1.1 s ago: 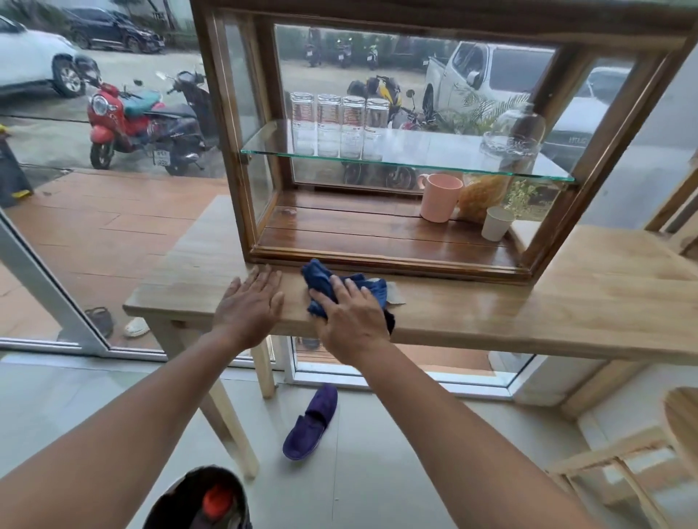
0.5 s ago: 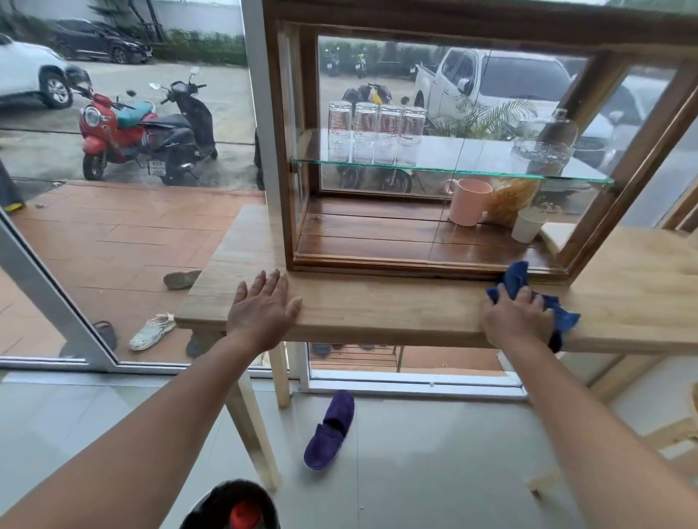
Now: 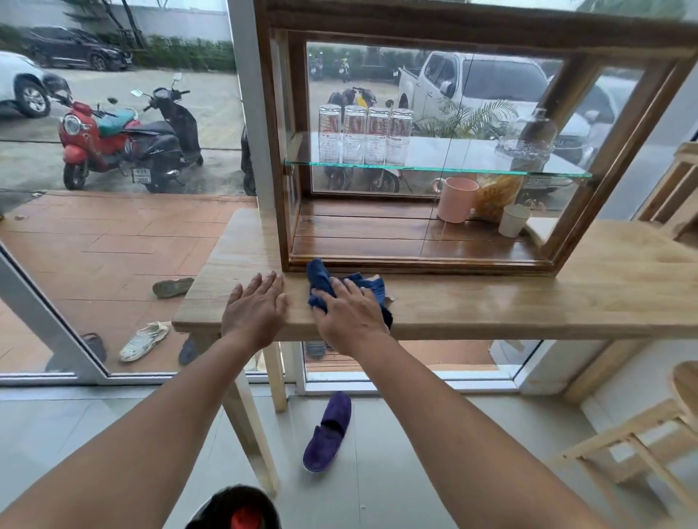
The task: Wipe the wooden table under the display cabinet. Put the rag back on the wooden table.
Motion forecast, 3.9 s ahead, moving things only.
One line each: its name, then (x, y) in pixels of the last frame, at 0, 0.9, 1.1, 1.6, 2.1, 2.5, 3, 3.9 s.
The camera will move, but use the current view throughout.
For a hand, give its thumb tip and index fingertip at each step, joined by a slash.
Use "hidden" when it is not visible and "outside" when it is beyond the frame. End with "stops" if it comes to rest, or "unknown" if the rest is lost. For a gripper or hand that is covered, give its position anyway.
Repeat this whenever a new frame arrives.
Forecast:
blue cloth rag: (349, 290) (500, 299) (568, 292) (636, 286) (681, 314) (643, 300) (618, 289) (618, 287)
left hand: (282, 292)/(277, 273) (424, 299)/(415, 276) (431, 295)/(420, 276) (589, 287)/(563, 246) (645, 279)/(638, 281) (609, 260)/(623, 258) (598, 265)/(590, 257) (629, 291)/(602, 269)
right hand: (315, 305)/(317, 290) (482, 318)/(472, 299) (547, 302)/(544, 290) (649, 256)/(637, 269) outside (677, 265)/(674, 264) (650, 266)/(637, 251) (635, 273)/(631, 266)

